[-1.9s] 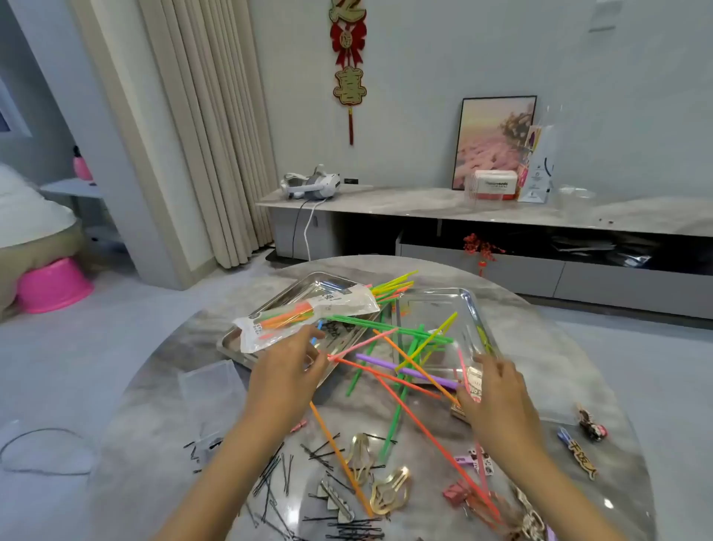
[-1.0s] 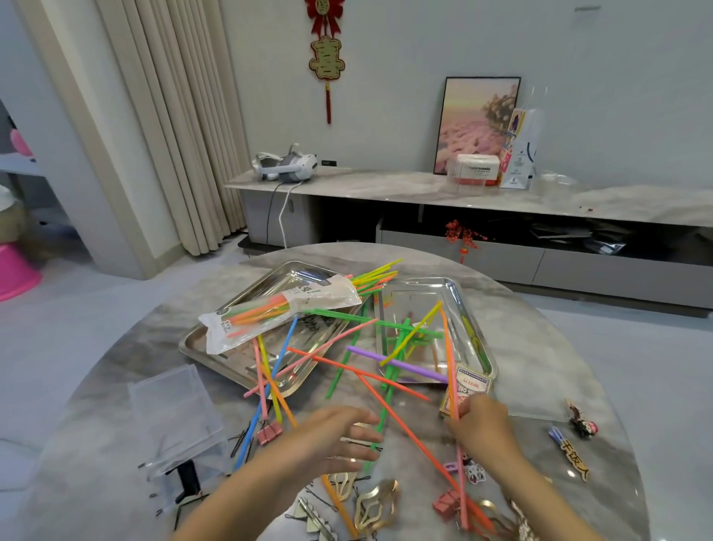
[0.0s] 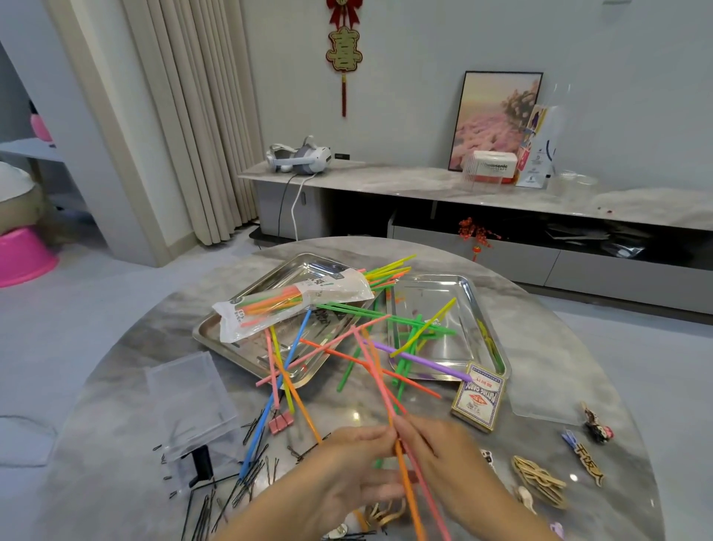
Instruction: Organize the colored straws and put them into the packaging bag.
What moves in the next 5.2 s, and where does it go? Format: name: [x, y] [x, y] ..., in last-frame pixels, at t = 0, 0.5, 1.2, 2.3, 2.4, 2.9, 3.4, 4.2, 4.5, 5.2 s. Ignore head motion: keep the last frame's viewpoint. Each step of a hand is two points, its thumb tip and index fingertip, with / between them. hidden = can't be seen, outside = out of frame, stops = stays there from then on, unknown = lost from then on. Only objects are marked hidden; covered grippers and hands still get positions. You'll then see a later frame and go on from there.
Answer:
bunch of colored straws: [396, 435] [354, 428] [326, 402] [384, 461] [381, 467] [378, 474] [398, 438] [430, 354] [441, 321] [442, 354]
red and green thin straws: [390, 390] [393, 398] [382, 385] [438, 463] [442, 472] [457, 486] [431, 432] [450, 322] hidden hidden
thick green straw: [401, 379] [401, 379] [395, 352] [444, 409] [445, 408] [449, 409] [447, 413] [444, 421] stops
thin pink straw: [323, 350] [323, 350] [323, 350] [365, 402] [367, 417] [345, 428] stops
left hand: [403, 434]/[413, 436] [365, 427]/[363, 429] [345, 396]/[344, 402] [400, 456]/[413, 456] [394, 462]/[414, 459] [401, 464]/[419, 474] [412, 436]/[433, 426] [430, 400]/[446, 377] [437, 362]/[453, 349] [442, 388]/[455, 359]
right hand: [393, 414]/[401, 445] [403, 426]/[400, 413] [382, 385]/[386, 367] [426, 472]/[404, 404] [428, 464]/[411, 395] [434, 441]/[421, 428] [429, 394]/[414, 377] [418, 368]/[422, 379] [424, 343]/[428, 343] [424, 343]/[424, 334]

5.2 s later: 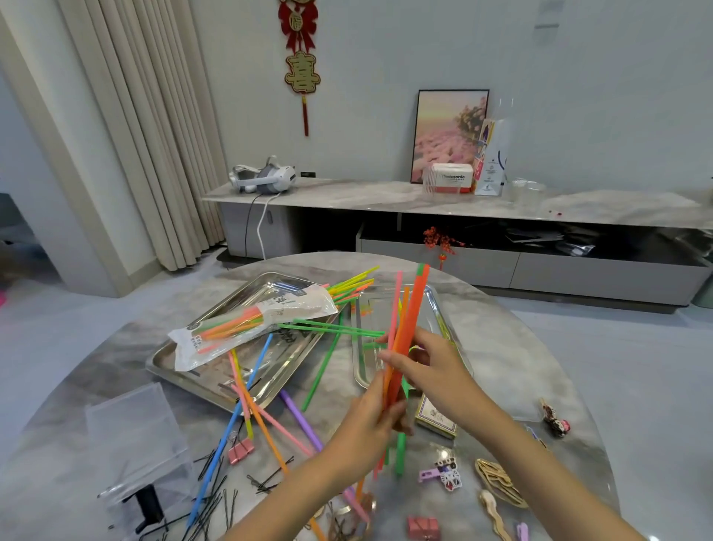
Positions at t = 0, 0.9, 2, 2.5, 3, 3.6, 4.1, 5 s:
bunch of colored straws: [397, 363] [296, 413] [293, 413] [307, 423] [235, 419] [272, 421] [242, 411] [225, 425]
thick green straw: [402, 429] [399, 413] [347, 379] [310, 443] [239, 425] [280, 427] [246, 421] [228, 435]
thick purple straw: [317, 444] [317, 444] [317, 444] [317, 444] [299, 451] [276, 413] [234, 405] [213, 418]
thin pink straw: [295, 443] [295, 443] [295, 443] [295, 443] [295, 443] [295, 443] [301, 482] [306, 456]
left hand: [400, 398]/[410, 367] [306, 379]/[312, 404] [305, 396]/[318, 396] [326, 403]/[340, 406] [263, 402]/[275, 394] [286, 401]/[298, 391] [261, 394]/[270, 389] [245, 409]/[250, 395]
right hand: [377, 353]/[376, 344] [389, 373]/[397, 385] [345, 358]/[356, 366] [323, 392]/[322, 399] [321, 468]/[333, 452] [303, 428]/[298, 439] [311, 448]/[313, 447] [329, 454]/[307, 432]

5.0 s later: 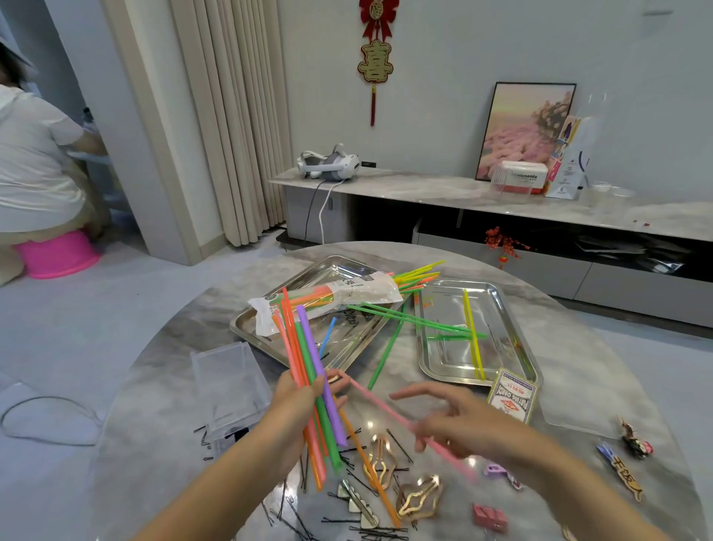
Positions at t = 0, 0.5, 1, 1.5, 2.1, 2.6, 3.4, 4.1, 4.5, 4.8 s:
bunch of colored straws: [309, 388] [358, 413] [369, 429] [265, 350] [264, 369] [274, 363] [363, 391] [391, 423] [415, 425] [420, 379]
thick purple straw: [322, 376] [381, 402] [385, 407] [270, 333] [265, 354] [271, 346] [373, 397] [394, 414] [422, 425] hidden
thin pink straw: [407, 424] [470, 410] [389, 429] [281, 366] [282, 390] [304, 390] hidden hidden hidden hidden
blue, yellow and pink straws: [328, 337] [328, 337] [328, 337] [315, 389] [321, 393] [354, 405] [403, 420] [419, 438] [434, 437] hidden
thin orange straw: [359, 448] [359, 448] [359, 450] [359, 451] [343, 424] [377, 436] [438, 454] [473, 436] [457, 438] hidden
left hand: [327, 377]/[329, 365] [386, 407]/[394, 397] [393, 411]/[397, 406] [286, 336]/[296, 329] [280, 371]/[286, 356] [296, 365]/[292, 355] [386, 377]/[376, 357] [422, 407]/[424, 399] [447, 418]/[455, 412] [443, 382]/[442, 362]
right hand: [411, 429]/[390, 406] [456, 342]/[442, 359] [386, 379]/[397, 390] [329, 380]/[344, 398] [311, 378]/[316, 392] [355, 405]/[350, 426] [395, 425]/[391, 451] [444, 360]/[426, 372] [416, 381]/[409, 377] [425, 343]/[415, 346]

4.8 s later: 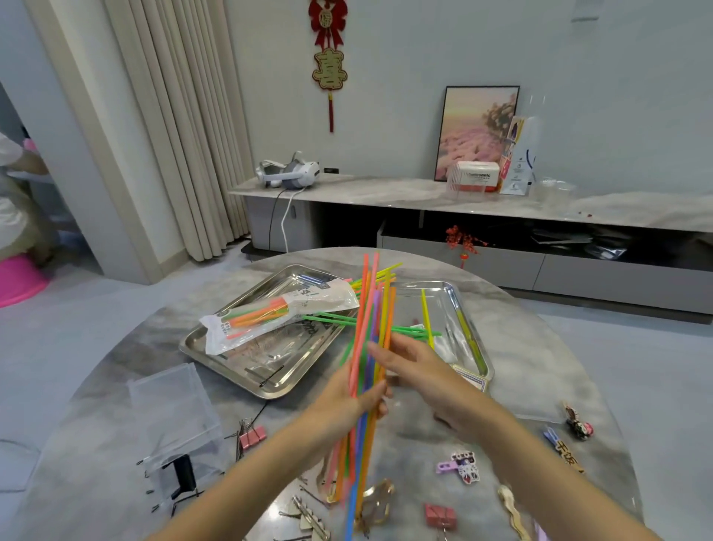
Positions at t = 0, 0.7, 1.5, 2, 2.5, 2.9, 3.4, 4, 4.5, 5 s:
white plastic straw bag: [280, 313] [280, 313] [280, 313] [280, 313] [280, 313] [280, 313] [280, 306] [272, 317] [288, 292] [286, 275]
bunch of colored straws: [363, 385] [404, 302] [405, 330] [403, 343] [399, 340] [432, 335] [439, 344] [450, 317] [450, 335] [472, 346]
left hand: [386, 386]/[387, 366] [407, 330]/[413, 301] [419, 374]/[418, 366] [426, 368]/[422, 354] [416, 350]/[413, 342] [404, 372]/[391, 317] [353, 293]/[321, 262] [338, 316]/[322, 286] [338, 285]/[327, 260] [331, 262]/[287, 213]
right hand: [363, 348]/[357, 352] [381, 321]/[383, 293] [370, 326]/[379, 293] [377, 293]/[381, 260] [367, 349]/[372, 321] [422, 300]/[417, 303] [444, 310]/[434, 299] [453, 315]/[437, 299] [439, 300]/[436, 299] [511, 300]/[471, 283]

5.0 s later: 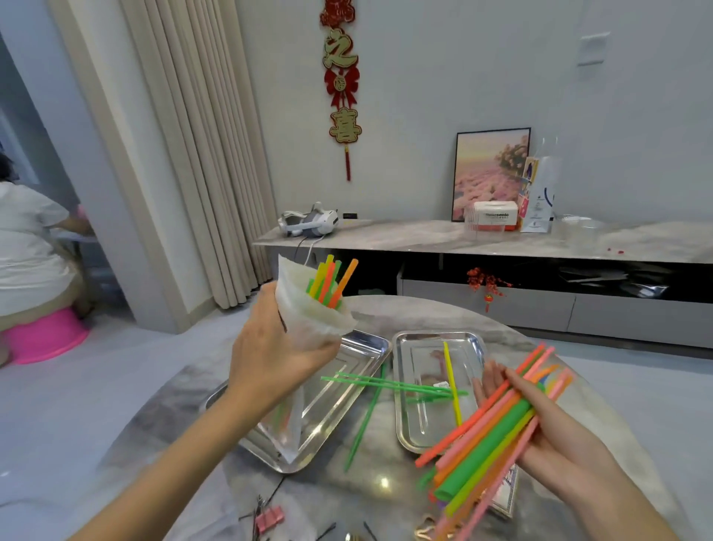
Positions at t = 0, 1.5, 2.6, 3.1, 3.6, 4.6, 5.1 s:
white plastic straw bag: [299, 351] [329, 498] hidden hidden hidden hidden [347, 489]
bunch of colored straws: [496, 437] [493, 391] hidden hidden hidden [593, 372] [587, 449]
left hand: [342, 339]/[298, 291] [397, 523]/[359, 398] unknown
right hand: [534, 394]/[490, 357] [533, 356]/[511, 336] unknown

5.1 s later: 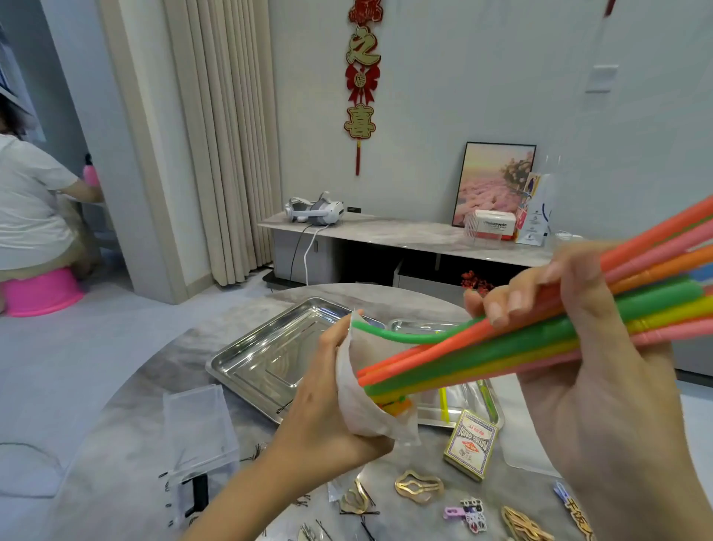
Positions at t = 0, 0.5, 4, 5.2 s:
white plastic straw bag: [368, 396] [372, 416] [313, 377] [247, 363]
left hand: [405, 426]/[366, 317] [415, 454]/[393, 324] [381, 382]/[374, 299] [275, 405]/[330, 360]
right hand: [587, 267]/[552, 286] [542, 282]/[517, 294] [388, 403]/[403, 339] [439, 381]/[434, 361]

